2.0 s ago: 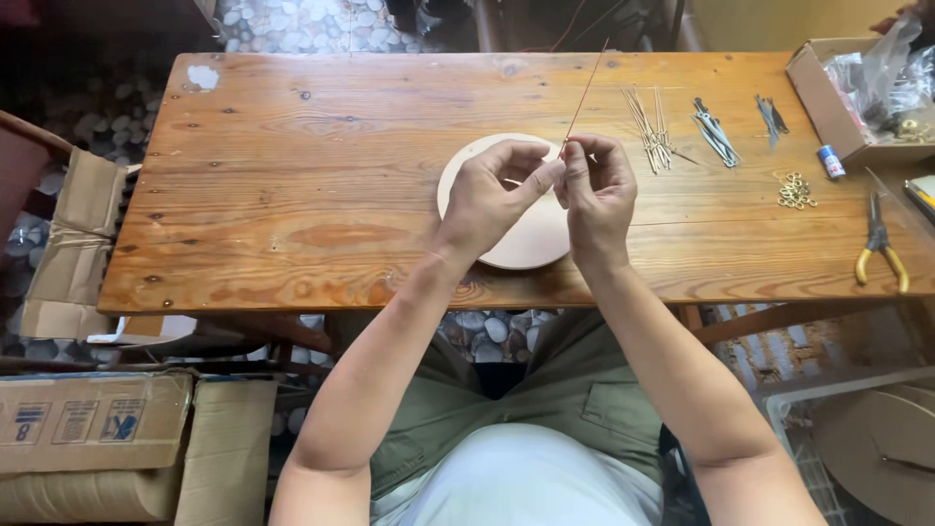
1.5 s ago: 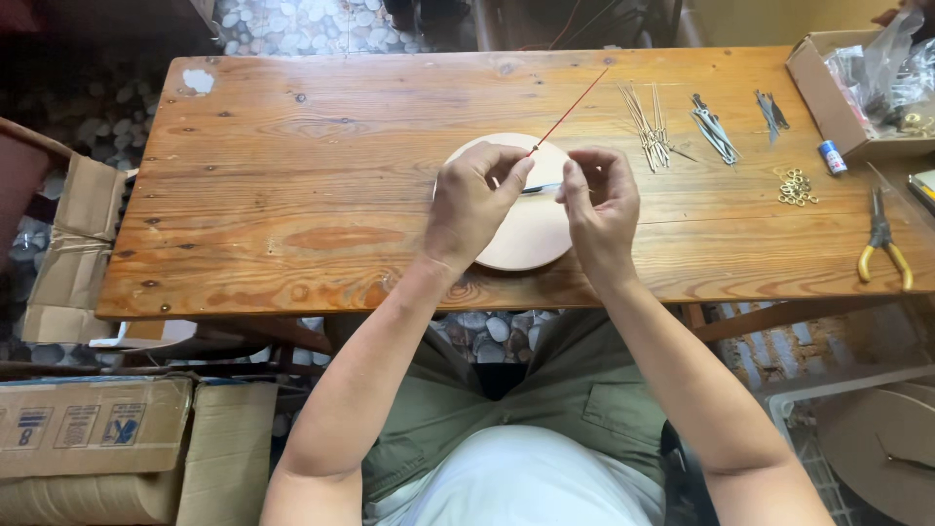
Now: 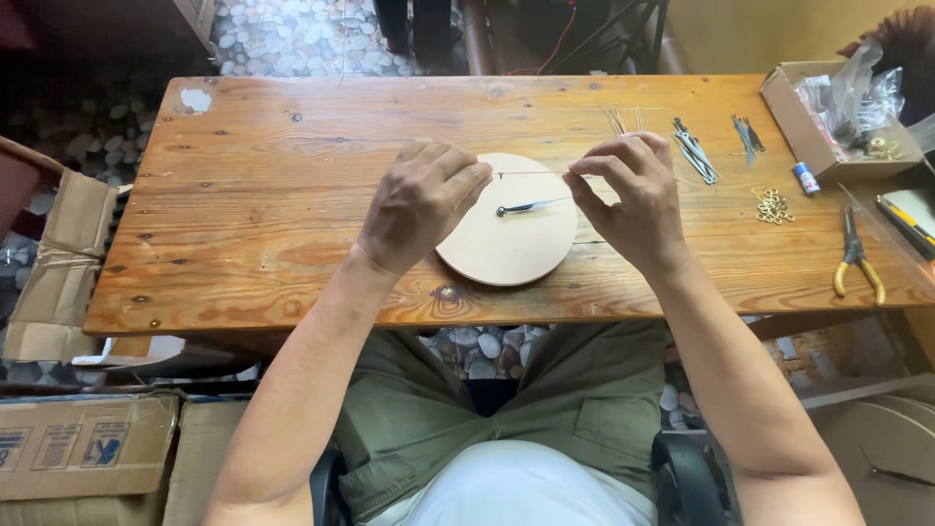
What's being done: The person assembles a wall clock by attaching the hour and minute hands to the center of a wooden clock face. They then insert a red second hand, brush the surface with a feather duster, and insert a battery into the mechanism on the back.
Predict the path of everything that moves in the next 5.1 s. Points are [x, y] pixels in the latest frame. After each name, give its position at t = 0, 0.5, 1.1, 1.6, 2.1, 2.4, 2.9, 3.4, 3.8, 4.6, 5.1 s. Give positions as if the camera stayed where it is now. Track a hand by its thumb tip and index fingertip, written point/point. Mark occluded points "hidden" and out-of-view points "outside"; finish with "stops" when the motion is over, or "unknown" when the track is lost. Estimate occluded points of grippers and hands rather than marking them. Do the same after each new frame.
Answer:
red second hand: [526, 172] [522, 178] [540, 209] [528, 210] [528, 207] [529, 203] [520, 206] [516, 205] stops
left hand: [486, 183]/[486, 183] [466, 187]/[468, 188] [496, 212]/[498, 214] [496, 214]/[497, 219] [481, 215]/[486, 195] [486, 277]/[468, 207] [486, 267]/[461, 235] [501, 215]/[499, 202] [496, 213]/[500, 205] [493, 214]/[491, 212] [495, 215]/[492, 214]
right hand: [574, 179]/[574, 176] [581, 184]/[581, 185] [534, 216]/[532, 211] [533, 223]/[529, 217] [530, 219]/[527, 215] [532, 214]/[533, 207] [523, 217]/[523, 209] [516, 215]/[518, 205] stops

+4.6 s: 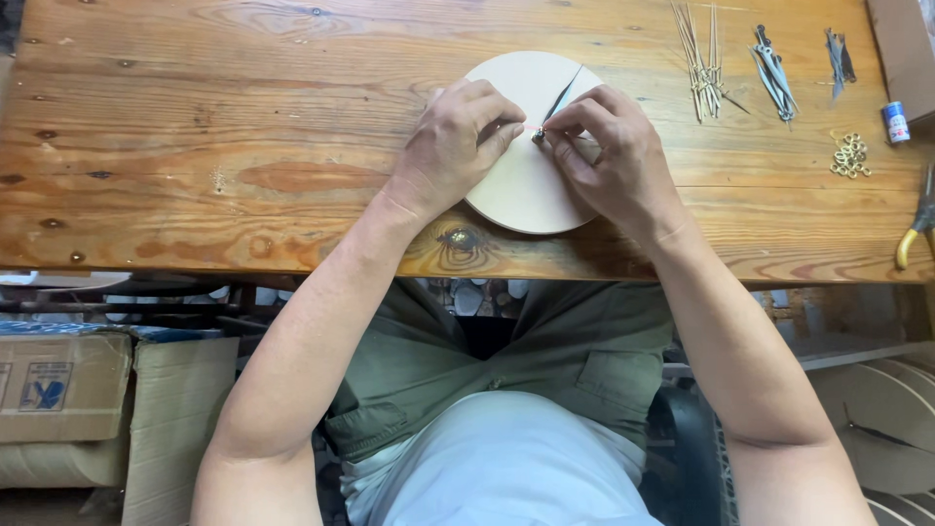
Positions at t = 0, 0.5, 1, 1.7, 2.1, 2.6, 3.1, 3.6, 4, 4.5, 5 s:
left hand: [523, 138]/[520, 136] [525, 140]/[521, 138] [524, 141]/[521, 138] [524, 142]/[520, 140] [524, 141]/[519, 139] [525, 141]/[519, 141] [539, 142]/[533, 139] stops

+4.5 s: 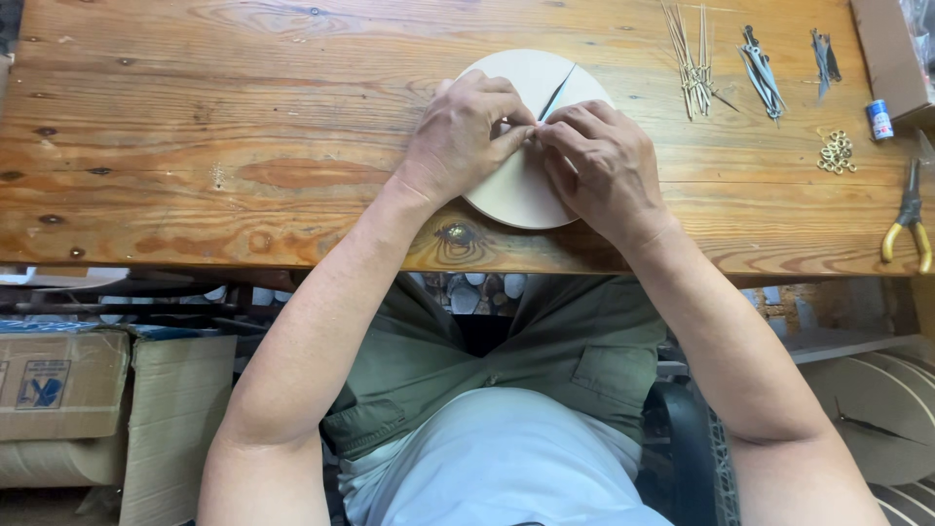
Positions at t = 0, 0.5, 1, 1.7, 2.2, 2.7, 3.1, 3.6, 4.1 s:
round wooden clock face: [530, 142] [530, 142] [530, 142] [530, 142] [530, 142] [530, 142] [532, 138] [544, 77] [520, 74]
red second hand: [539, 124] [541, 124] [541, 127] [557, 128] [562, 134] [553, 134] [555, 133] [573, 77] [548, 66]
left hand: [536, 142]/[531, 143] [534, 140]/[529, 142] [532, 141]/[530, 144] [533, 141]/[526, 144] [533, 139]/[525, 142] [480, 125]/[454, 83] [471, 126]/[449, 96] [446, 84]/[431, 55] [423, 126]/[421, 101]
right hand: [538, 144]/[542, 144] [542, 143]/[541, 145] [541, 142]/[542, 147] [563, 141]/[566, 119] [585, 156]/[597, 122] [595, 185]/[633, 131] [592, 192]/[634, 134] [647, 120]/[695, 63] [607, 125]/[598, 114]

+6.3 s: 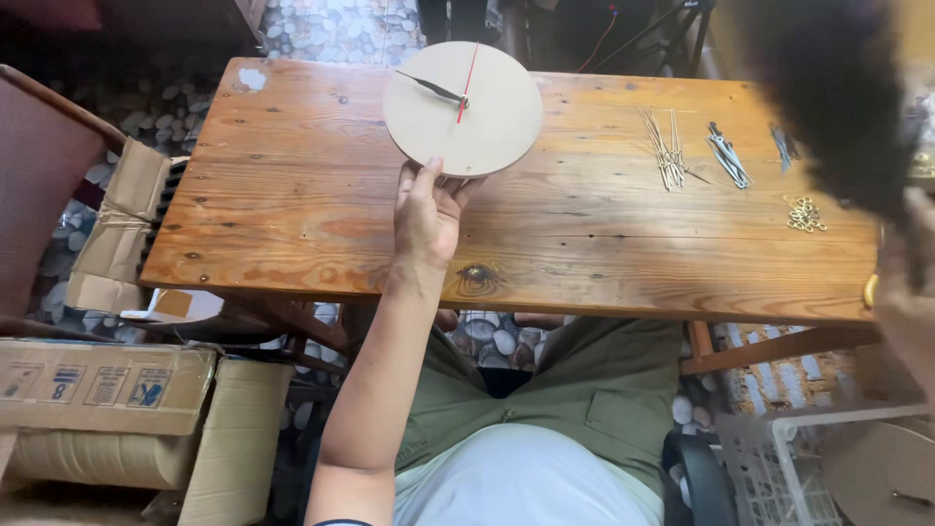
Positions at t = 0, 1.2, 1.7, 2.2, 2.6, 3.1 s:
round wooden clock face: [463, 108] [474, 122] [446, 129] [435, 99] [459, 99] [422, 115]
red second hand: [467, 83] [494, 106] [469, 90] [441, 74] [455, 80] hidden
dark feather duster: [833, 102] [658, 88] [561, 140] [649, 141] [743, 117] [487, 193]
left hand: [440, 168]/[433, 146] [441, 172]/[448, 156] [442, 159]/[437, 145] [390, 138]/[403, 120] [377, 135]/[399, 117] [428, 160]/[446, 162]
right hand: [896, 243]/[905, 198] [740, 241]/[744, 195] [683, 303]/[678, 258] [728, 319]/[734, 277] [782, 296]/[787, 259] [581, 391]/[552, 366]

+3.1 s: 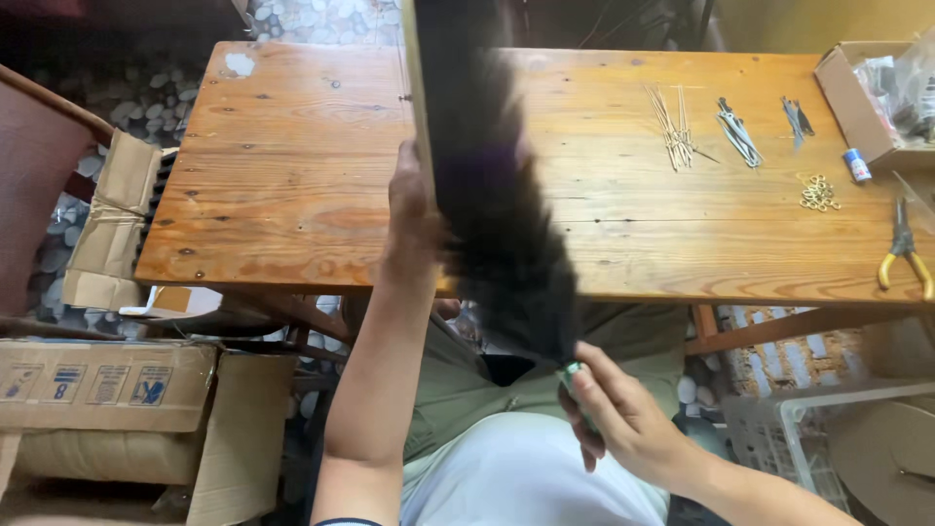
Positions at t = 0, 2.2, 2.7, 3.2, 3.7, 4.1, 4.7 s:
round wooden clock face: [419, 102] [505, 161] [535, 148] [527, 124] [530, 125] [531, 129] [516, 109]
red second hand: hidden [524, 142] [563, 132] [547, 95] [544, 92] [542, 92] [521, 75]
left hand: [427, 150]/[445, 151] [438, 135]/[463, 143] [465, 105]/[497, 123] [455, 72]/[474, 87] [458, 65]/[496, 77] [468, 70]/[497, 90] [446, 48]/[499, 65]

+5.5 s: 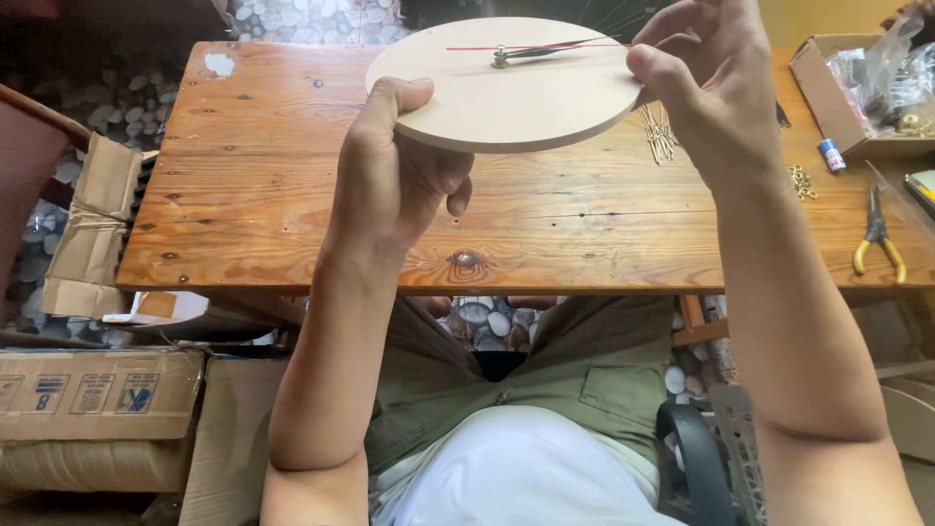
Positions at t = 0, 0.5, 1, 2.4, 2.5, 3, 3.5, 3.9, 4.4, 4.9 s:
round wooden clock face: [504, 83] [500, 88] [501, 93] [498, 171] stops
red second hand: [535, 47] [531, 54] [530, 58] [516, 161] [516, 161] [520, 161] [528, 163] [528, 163] [529, 162] [538, 161]
left hand: [426, 96]/[473, 109] [421, 102]/[470, 115] [417, 108]/[468, 116] [446, 194]/[427, 186] [446, 195]/[428, 185] [503, 181]/[505, 151] [515, 177]/[519, 160] [519, 179]/[521, 165] [522, 177]/[523, 167] [533, 174]/[532, 171]
right hand: [642, 58]/[668, 27] [629, 55]/[639, 10] [629, 35]/[637, 62] [567, 196]/[571, 163] [567, 197]/[572, 164] [571, 187]/[583, 163] [570, 179]/[577, 167] [567, 178]/[572, 167] stops

